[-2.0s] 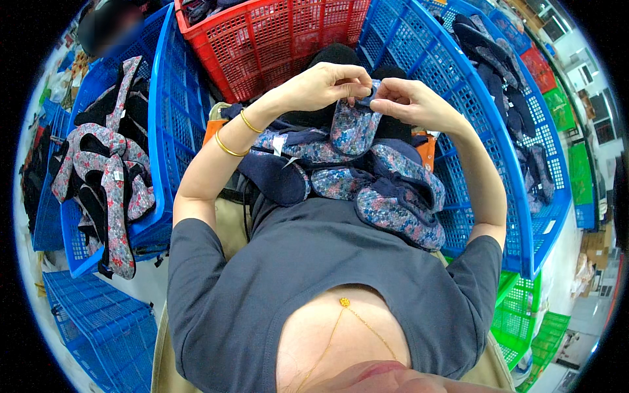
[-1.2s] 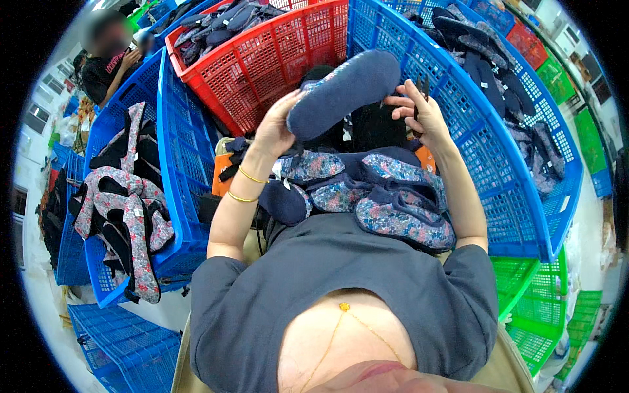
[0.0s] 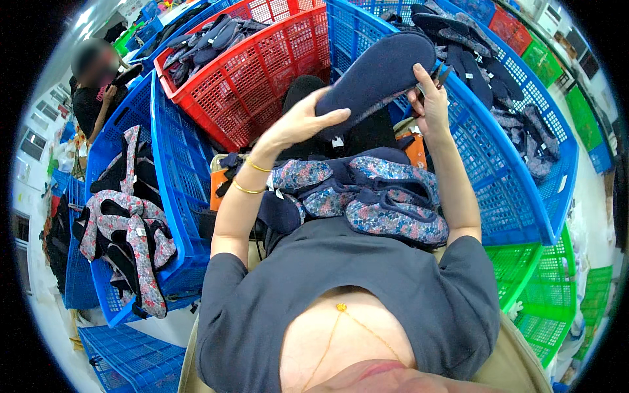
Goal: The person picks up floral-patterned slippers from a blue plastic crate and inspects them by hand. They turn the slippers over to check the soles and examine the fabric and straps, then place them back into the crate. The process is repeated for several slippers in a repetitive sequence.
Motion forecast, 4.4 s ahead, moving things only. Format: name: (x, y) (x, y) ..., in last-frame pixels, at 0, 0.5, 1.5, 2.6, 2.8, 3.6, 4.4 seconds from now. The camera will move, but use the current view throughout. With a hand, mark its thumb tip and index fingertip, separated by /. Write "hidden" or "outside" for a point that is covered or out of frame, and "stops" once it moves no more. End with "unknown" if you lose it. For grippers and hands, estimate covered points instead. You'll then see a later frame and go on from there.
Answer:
floral slipper with navy sole: (375, 83) (316, 60) hidden hidden hidden hidden hidden
floral slipper with navy sole: (305, 174) (305, 174) (305, 174) (348, 92) (349, 124) (348, 153) (349, 153)
small dark thread snips: (439, 78) (431, 83) hidden hidden (408, 112) (404, 111) (373, 136)
navy fabric strip: hidden hidden hidden hidden hidden (364, 132) (317, 131)
left hand: (341, 111)/(332, 89) (307, 97)/(302, 88) (305, 113)/(303, 90) (323, 107)/(316, 86) (329, 135)/(332, 119) (350, 161)/(345, 137) (331, 135)/(335, 133)
right hand: (420, 66)/(419, 76) (410, 88)/(405, 96) (340, 155)/(332, 137) (401, 106)/(397, 94) (379, 121)/(376, 100) (376, 118)/(372, 112) (364, 149)/(365, 130)

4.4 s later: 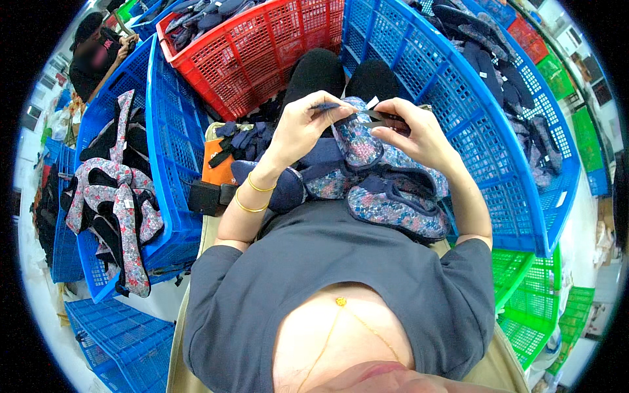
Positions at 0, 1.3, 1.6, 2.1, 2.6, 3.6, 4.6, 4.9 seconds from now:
floral slipper with navy sole: (357, 135) (354, 135) (361, 135) (359, 101) (363, 95) (370, 73) (366, 82) outside
small dark thread snips: (387, 120) (388, 106) (402, 114) (420, 119) (410, 116) (418, 88) hidden hidden
navy fabric strip: (327, 107) (312, 77) hidden hidden hidden hidden hidden hidden
left hand: (342, 113)/(347, 111) (329, 91)/(327, 86) (350, 143)/(356, 122) (363, 88)/(362, 83) (357, 89)/(355, 79) (357, 89)/(365, 79) (358, 89)/(367, 81) outside
right hand: (376, 133)/(379, 113) (384, 121)/(389, 111) (398, 125)/(405, 117) (408, 129)/(424, 110) (397, 120)/(411, 114) (383, 88)/(395, 69) (457, 61)/(446, 59) (453, 90)/(444, 90)

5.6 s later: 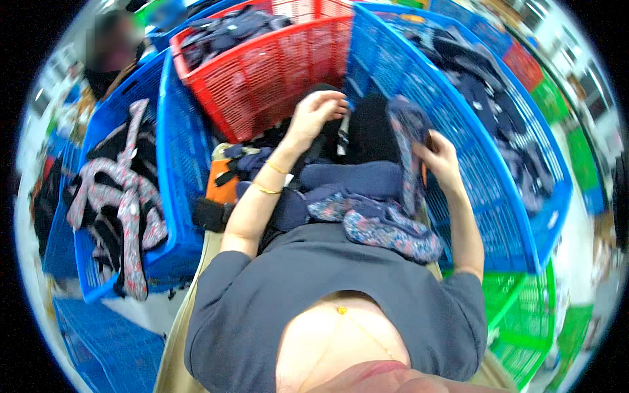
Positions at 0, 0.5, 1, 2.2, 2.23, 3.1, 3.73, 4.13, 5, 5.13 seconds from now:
floral slipper with navy sole: (409, 152) (400, 139) (361, 142) (321, 172) (320, 172) (327, 163) (400, 120) (401, 114) (338, 107) (343, 115)
small dark thread snips: hidden (424, 128) (380, 130) (353, 151) (353, 151) (388, 145) hidden hidden (411, 117) (391, 105)
left hand: (338, 102)/(345, 98) (371, 122)/(359, 71) (346, 138)/(351, 120) (324, 137)/(332, 136) (325, 138)/(333, 136) (325, 156)/(324, 139) (332, 156)/(351, 145) (333, 147)/(351, 131) (332, 83)/(336, 73) (333, 93)/(339, 83)
right hand: (413, 150)/(419, 150) (396, 132)/(402, 123) (379, 134)/(369, 120) (340, 158)/(346, 142) (339, 158)/(346, 143) (380, 153)/(384, 141) (425, 118)/(411, 120) (419, 122)/(420, 118) (393, 118)/(404, 101) (386, 115)/(388, 99)

